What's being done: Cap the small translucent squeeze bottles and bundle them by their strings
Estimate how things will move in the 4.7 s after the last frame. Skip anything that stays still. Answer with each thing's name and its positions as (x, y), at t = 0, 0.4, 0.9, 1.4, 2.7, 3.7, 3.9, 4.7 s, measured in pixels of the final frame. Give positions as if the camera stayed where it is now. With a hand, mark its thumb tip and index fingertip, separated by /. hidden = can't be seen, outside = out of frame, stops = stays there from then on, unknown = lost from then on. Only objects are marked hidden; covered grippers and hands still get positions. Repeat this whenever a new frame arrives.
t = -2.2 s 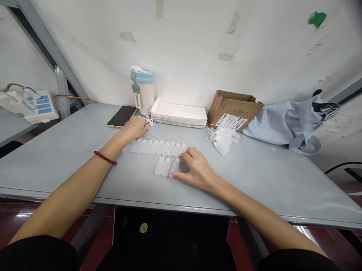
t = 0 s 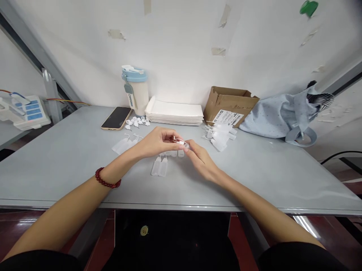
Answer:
right hand: (184, 148)/(182, 152) (189, 141)/(191, 152) (190, 140)/(188, 150) (185, 146)/(181, 144) (186, 152)/(181, 140) (186, 149)/(188, 143) (188, 144)/(190, 142) (187, 145)/(190, 152)

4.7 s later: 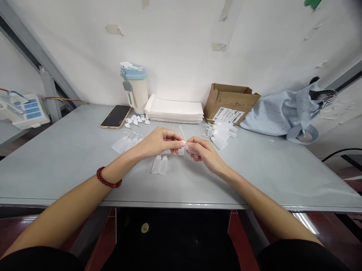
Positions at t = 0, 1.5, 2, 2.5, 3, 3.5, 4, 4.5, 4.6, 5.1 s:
translucent squeeze bottle: (189, 145) (190, 149) (190, 147) (192, 151) (190, 149) (193, 153) (189, 140) (191, 144) (191, 144) (227, 120)
small white bottle cap: (184, 142) (186, 146) (185, 142) (187, 148) (186, 149) (189, 151) (183, 139) (184, 141) (184, 141) (220, 117)
left hand: (188, 145)/(186, 147) (188, 151)/(189, 151) (189, 145)/(187, 147) (189, 151)/(187, 156) (189, 149)/(179, 159) (191, 153)/(187, 158) (189, 139)/(180, 147) (187, 144)/(186, 147) (187, 144)/(186, 146) (153, 119)/(155, 120)
right hand: (187, 143)/(190, 150) (186, 150)/(190, 151) (187, 143)/(189, 151) (190, 140)/(195, 152) (189, 145)/(192, 152) (187, 141)/(189, 152) (189, 143)/(186, 140) (190, 138)/(189, 150) (190, 138)/(189, 150) (229, 116)/(228, 116)

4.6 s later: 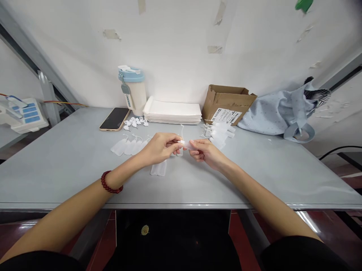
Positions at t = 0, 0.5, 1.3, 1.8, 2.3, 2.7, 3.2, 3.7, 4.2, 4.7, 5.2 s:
translucent squeeze bottle: (189, 145) (225, 120) hidden hidden hidden hidden hidden hidden hidden hidden hidden
translucent squeeze bottle: (180, 153) (180, 153) (180, 153) (179, 150) (186, 141) (191, 141) (185, 141) (186, 145) (188, 144) stops
small white bottle cap: (182, 142) (218, 118) hidden hidden hidden hidden hidden hidden hidden hidden hidden
small white bottle cap: hidden hidden hidden hidden (154, 122) (174, 134) (180, 138) (180, 140) (183, 140) (185, 139) (183, 142)
left hand: (186, 145)/(185, 147) (151, 121)/(154, 122) (147, 126)/(147, 124) (150, 129)/(148, 131) (159, 124)/(151, 127) (181, 139)/(176, 135) (187, 145)/(181, 140) (188, 147)/(180, 143) (185, 142)/(186, 140) (186, 141)/(183, 141) (185, 145)/(184, 144)
right hand: (188, 139)/(187, 151) (226, 117)/(225, 116) (206, 126)/(201, 122) (177, 161)/(177, 139) (184, 149)/(185, 133) (191, 150)/(189, 134) (188, 138)/(186, 140) (184, 147)/(183, 141) (185, 147)/(185, 142) (185, 145)/(189, 141) (185, 147)/(188, 143)

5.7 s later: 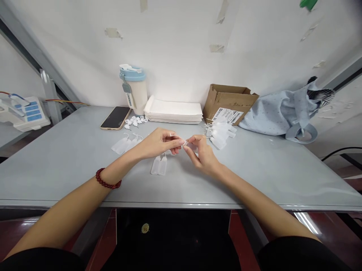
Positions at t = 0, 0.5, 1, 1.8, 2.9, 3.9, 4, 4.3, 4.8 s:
translucent squeeze bottle: (191, 145) (191, 147) (191, 145) (190, 149) (188, 148) (224, 126) (224, 126) hidden hidden
left hand: (186, 143)/(184, 147) (186, 144)/(181, 152) (186, 144)/(178, 151) (186, 146)/(183, 151) (185, 145)/(180, 152) (133, 125)/(138, 123) (133, 126)/(138, 123) (134, 125)/(137, 121) (135, 128)/(139, 126)
right hand: (185, 148)/(189, 143) (185, 146)/(192, 143) (185, 148)/(191, 145) (186, 141)/(190, 145) (186, 138)/(183, 148) (221, 125)/(223, 121) (221, 124)/(223, 121) (200, 133)/(196, 126) (156, 182)/(161, 157)

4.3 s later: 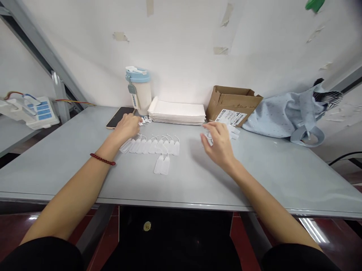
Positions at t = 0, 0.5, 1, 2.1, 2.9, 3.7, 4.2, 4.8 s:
translucent squeeze bottle: (166, 166) (164, 165) (167, 165) (186, 143) (188, 144) (188, 145) (190, 144) (189, 147)
small white bottle cap: hidden hidden hidden (168, 125) (182, 135) (185, 138) (187, 137) (184, 142)
left hand: (138, 125)/(141, 121) (139, 128)/(143, 126) (139, 129)/(143, 126) (170, 122)/(170, 125) (183, 131)/(185, 133) (188, 134)/(189, 134) (188, 135)/(187, 135) (186, 139)/(185, 141)
right hand: (202, 134)/(199, 127) (159, 181)/(163, 156) (159, 178)/(164, 158) (178, 153)/(184, 135) (184, 148)/(183, 136) (184, 149)/(184, 137) (183, 145)/(187, 139) (184, 149)/(184, 140)

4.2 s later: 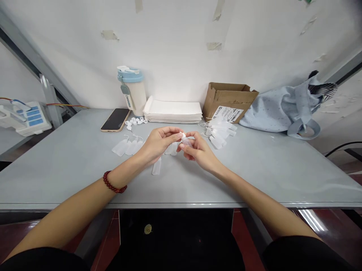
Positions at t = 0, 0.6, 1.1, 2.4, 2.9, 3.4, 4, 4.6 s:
small white bottle cap: (183, 136) (181, 141) (182, 140) (184, 141) (185, 142) (183, 142) (184, 144) (183, 141)
left hand: (185, 134)/(184, 134) (183, 139)/(182, 140) (183, 140)/(184, 139) (186, 142)/(182, 149) (186, 145)/(187, 145) (183, 139)/(177, 150) (185, 143)/(184, 149) (185, 140)/(183, 144)
right hand: (180, 145)/(184, 139) (181, 149)/(181, 140) (178, 149)/(183, 144) (185, 143)/(185, 141) (184, 150)/(186, 149) (178, 148)/(182, 144) (178, 151)/(188, 155) (181, 145)/(183, 146)

